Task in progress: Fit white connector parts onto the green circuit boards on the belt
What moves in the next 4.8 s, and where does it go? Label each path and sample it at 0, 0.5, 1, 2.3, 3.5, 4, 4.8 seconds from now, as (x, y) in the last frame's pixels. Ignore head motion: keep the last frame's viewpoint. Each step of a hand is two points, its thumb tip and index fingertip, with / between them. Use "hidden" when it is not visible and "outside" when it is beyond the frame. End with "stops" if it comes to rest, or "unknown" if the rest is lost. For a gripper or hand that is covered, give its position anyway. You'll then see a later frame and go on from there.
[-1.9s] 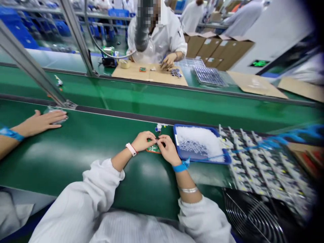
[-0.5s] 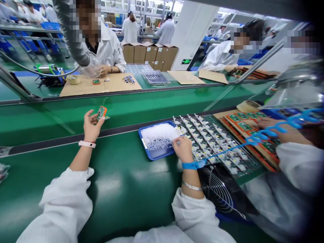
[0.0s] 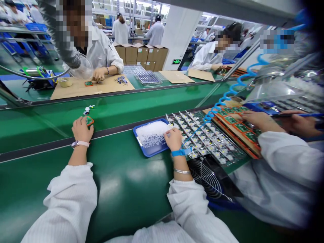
green circuit board with orange rim: (89, 122) outside stops
left hand: (94, 125)/(88, 117) (107, 152)/(106, 145) (108, 152)/(107, 146) (109, 153)/(108, 148) (108, 152)/(106, 148) (110, 152)/(107, 148) (112, 150)/(111, 146)
right hand: (165, 134)/(165, 134) (167, 133)/(166, 135) (164, 141)/(164, 143) (168, 142)/(163, 143) (163, 138)/(164, 135) (162, 137)/(163, 133) (168, 138)/(167, 140)

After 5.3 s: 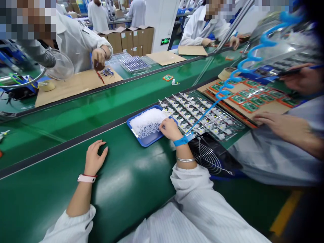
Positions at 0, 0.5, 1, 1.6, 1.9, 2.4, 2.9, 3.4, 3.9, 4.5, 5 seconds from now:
green circuit board with orange rim: (94, 108) (111, 129) (117, 131) (122, 154) (124, 155) (125, 156) (123, 156) (121, 155) (121, 154) (120, 155) (120, 156)
left hand: (107, 148)/(106, 144) (111, 136)/(101, 126) (120, 135)/(112, 124) (123, 155)/(121, 148) (119, 151)/(121, 152) (119, 151)/(121, 152) (119, 150)/(120, 152) (119, 151)/(119, 148) stops
right hand: (161, 127)/(160, 129) (161, 127)/(161, 130) (161, 126)/(161, 130) (124, 147)/(124, 150) (122, 147)/(122, 150) (121, 149)/(123, 152) (122, 148)/(123, 152) (163, 126)/(163, 129) (160, 128)/(160, 131) (160, 129)/(160, 132) (153, 126)/(154, 129)

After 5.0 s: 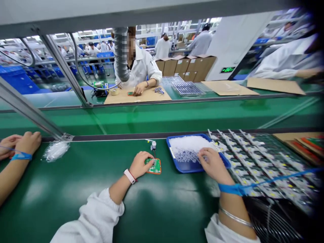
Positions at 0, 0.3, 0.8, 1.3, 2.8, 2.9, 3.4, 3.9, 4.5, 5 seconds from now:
green circuit board with orange rim: (153, 166) (153, 168) (152, 168) (151, 169) (137, 126) (136, 127) (116, 129) stops
left hand: (153, 160)/(154, 160) (154, 160)/(155, 162) (154, 163)/(154, 164) (153, 161)/(154, 163) (139, 130)/(135, 122) (140, 131)/(138, 124) (162, 159)/(158, 146) (161, 160)/(156, 146) unknown
right hand: (196, 154)/(196, 158) (156, 162)/(156, 166) (155, 161)/(155, 165) (156, 161)/(156, 164) (159, 156)/(158, 159) (159, 158)/(158, 160) (160, 153)/(156, 150) (151, 157)/(155, 146) stops

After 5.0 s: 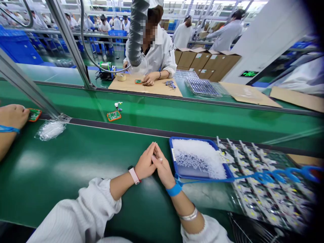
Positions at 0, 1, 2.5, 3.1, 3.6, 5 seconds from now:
green circuit board with orange rim: (139, 82) (139, 82) (151, 139) (152, 151) (152, 154) (152, 163)
left hand: (161, 160)/(157, 143) (160, 164)/(168, 152) (156, 158)/(159, 144) (155, 161)/(157, 155) (153, 163)/(154, 149) (153, 157)/(154, 156)
right hand: (152, 156)/(155, 142) (158, 152)/(156, 142) (202, 153)/(200, 149) (206, 169)/(205, 171) (206, 169)/(205, 172) (175, 159)/(172, 161)

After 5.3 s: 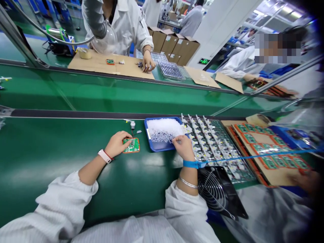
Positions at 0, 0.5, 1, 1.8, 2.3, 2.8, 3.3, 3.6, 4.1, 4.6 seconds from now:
green circuit board with orange rim: (131, 145) (129, 145) (125, 147) (129, 148) (129, 109) (110, 100) (100, 101) stops
left hand: (131, 141)/(132, 139) (131, 141)/(132, 139) (132, 140)/(133, 142) (132, 143)/(132, 140) (129, 106)/(127, 105) (112, 106)/(109, 94) (126, 141)/(125, 129) (125, 142)/(124, 132) stops
right hand: (173, 139)/(173, 142) (172, 139)/(171, 142) (135, 140)/(134, 142) (135, 140)/(134, 143) (159, 131)/(158, 132) (156, 131)/(155, 131) (179, 134)/(175, 137) (179, 136)/(176, 135) (174, 142)/(173, 144) (175, 141)/(173, 142)

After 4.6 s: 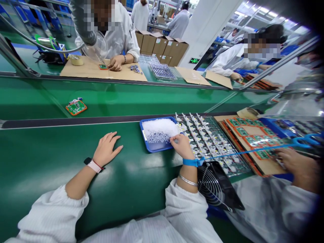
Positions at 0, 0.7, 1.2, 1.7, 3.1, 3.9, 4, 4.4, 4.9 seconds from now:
green circuit board with orange rim: (103, 67) (103, 67) (103, 67) hidden (128, 128) (125, 131) (124, 132) (121, 140) (119, 146)
left hand: (122, 146)/(121, 137) (122, 146)/(121, 137) (121, 146)/(120, 137) (121, 146)/(121, 138) (130, 133)/(127, 121) (129, 137)/(125, 124) (128, 139)/(125, 126) (125, 147)/(122, 133) (122, 155)/(119, 140)

